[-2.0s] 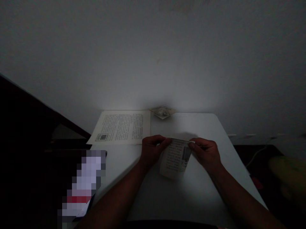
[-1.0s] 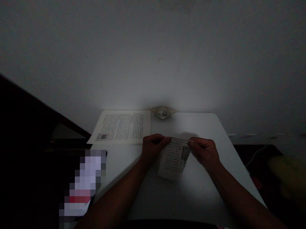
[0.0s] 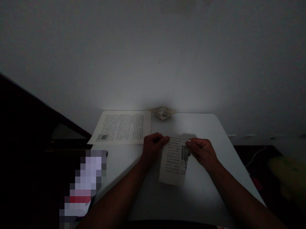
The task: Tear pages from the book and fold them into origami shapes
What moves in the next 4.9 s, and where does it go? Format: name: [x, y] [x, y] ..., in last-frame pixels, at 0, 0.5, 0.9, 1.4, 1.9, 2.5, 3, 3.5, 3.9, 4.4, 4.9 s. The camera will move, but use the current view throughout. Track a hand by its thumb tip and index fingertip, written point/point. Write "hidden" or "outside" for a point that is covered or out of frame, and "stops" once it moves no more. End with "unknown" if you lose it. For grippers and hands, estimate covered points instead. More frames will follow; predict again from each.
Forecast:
folded book page with picture: [174, 161] [181, 180] [178, 187] [181, 185] [181, 180] [179, 165] [176, 153] [188, 176] [190, 147] [173, 128] [176, 129]
left hand: [169, 137]/[165, 144] [174, 144]/[174, 148] [179, 155]/[179, 158] [180, 151]/[178, 155] [178, 149]/[176, 153] [170, 137]/[167, 142] [162, 131]/[160, 136] [177, 142]/[174, 148] [177, 145]/[178, 149] [181, 148]/[179, 151] [178, 146]/[174, 154]
right hand: [187, 144]/[187, 152] [185, 151]/[189, 160] [178, 161]/[187, 168] [179, 155]/[186, 163] [179, 157]/[187, 163] [184, 155]/[189, 161] [200, 147]/[199, 153] [183, 149]/[180, 146] [185, 147]/[185, 147] [184, 145]/[182, 142] [183, 147]/[187, 156]

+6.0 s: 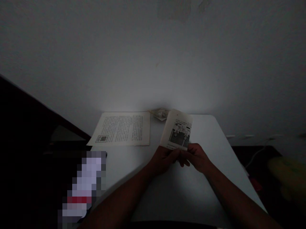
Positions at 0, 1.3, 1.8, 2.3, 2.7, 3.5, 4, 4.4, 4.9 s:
left hand: [181, 149]/[184, 165] [177, 148]/[174, 161] [177, 149]/[175, 161] [174, 148]/[173, 157] [175, 149]/[174, 155] [169, 141]/[170, 153] [167, 139]/[165, 151] [168, 141]/[167, 152] [168, 140]/[168, 151]
right hand: [180, 153]/[180, 160] [183, 151]/[183, 159] [183, 151]/[183, 158] [182, 152]/[183, 159] [182, 154]/[181, 159] [188, 145]/[184, 151] [189, 146]/[185, 150] [190, 143]/[187, 151] [188, 142]/[187, 150]

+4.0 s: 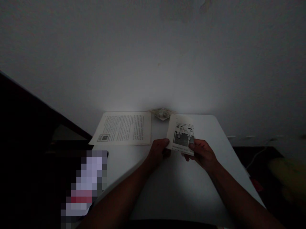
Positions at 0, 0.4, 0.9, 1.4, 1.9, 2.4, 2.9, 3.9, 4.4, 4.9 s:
folded book page with picture: [181, 134] [181, 134] [181, 134] [180, 139] [176, 139] [175, 138] stops
left hand: [168, 139]/[166, 151] [169, 141]/[168, 152] [169, 140]/[169, 151] [172, 151]/[166, 155] [176, 150]/[174, 150] [181, 152]/[181, 152] [182, 153]/[186, 153] [182, 152]/[184, 152] [181, 152]/[182, 152] [180, 152]/[180, 154]
right hand: [190, 146]/[186, 150] [191, 143]/[188, 151] [189, 142]/[188, 150] [187, 149]/[193, 155] [185, 149]/[189, 152] [186, 151]/[189, 154] [186, 141]/[187, 145] [183, 126]/[185, 129] [187, 137]/[186, 134] [183, 136]/[185, 138]

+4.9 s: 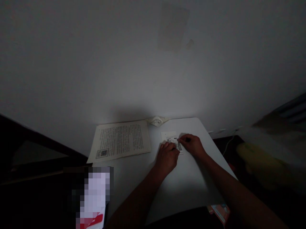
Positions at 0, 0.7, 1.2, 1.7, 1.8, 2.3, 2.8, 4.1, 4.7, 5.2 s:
folded book page with picture: [172, 141] [172, 142] [172, 143] [173, 144] [172, 144] [172, 144] [172, 146] [178, 141] stops
left hand: [179, 153]/[179, 155] [178, 153]/[179, 152] [174, 150]/[176, 149] [170, 146]/[172, 146] [170, 146]/[172, 146] [169, 146]/[171, 145] [167, 145]/[170, 144] [169, 158]/[181, 151] [173, 158]/[180, 155] [173, 150]/[174, 151]
right hand: [179, 139]/[180, 141] [180, 144]/[178, 140] [183, 153]/[180, 146] [180, 154]/[177, 146] [177, 155]/[177, 146] [170, 155]/[175, 145] [170, 159]/[174, 146] [195, 137]/[195, 143] [183, 147]/[180, 146] [182, 152]/[180, 148]

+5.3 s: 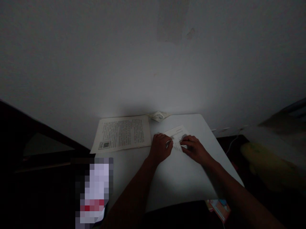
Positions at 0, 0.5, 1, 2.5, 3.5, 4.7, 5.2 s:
folded book page with picture: [176, 137] [177, 140] [180, 140] [183, 139] [180, 134] stops
left hand: [172, 142]/[172, 143] [171, 141]/[170, 142] [171, 145]/[171, 133] [169, 144]/[169, 144] [176, 146]/[176, 145] [190, 163]/[182, 146] [190, 162]/[180, 145]
right hand: [182, 148]/[179, 145] [183, 150]/[179, 151] [180, 156]/[182, 145] [182, 157]/[180, 153] [184, 144]/[187, 148] [185, 142]/[187, 147] [186, 142]/[188, 148]

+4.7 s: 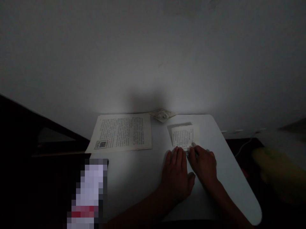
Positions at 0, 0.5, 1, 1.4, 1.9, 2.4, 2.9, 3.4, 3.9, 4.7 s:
left hand: [195, 176]/[186, 153] [195, 175]/[185, 152] [195, 175]/[184, 152] [195, 175]/[184, 152] [195, 176]/[184, 151] [195, 175]/[184, 152] [194, 175]/[183, 151] [194, 175]/[180, 151] stops

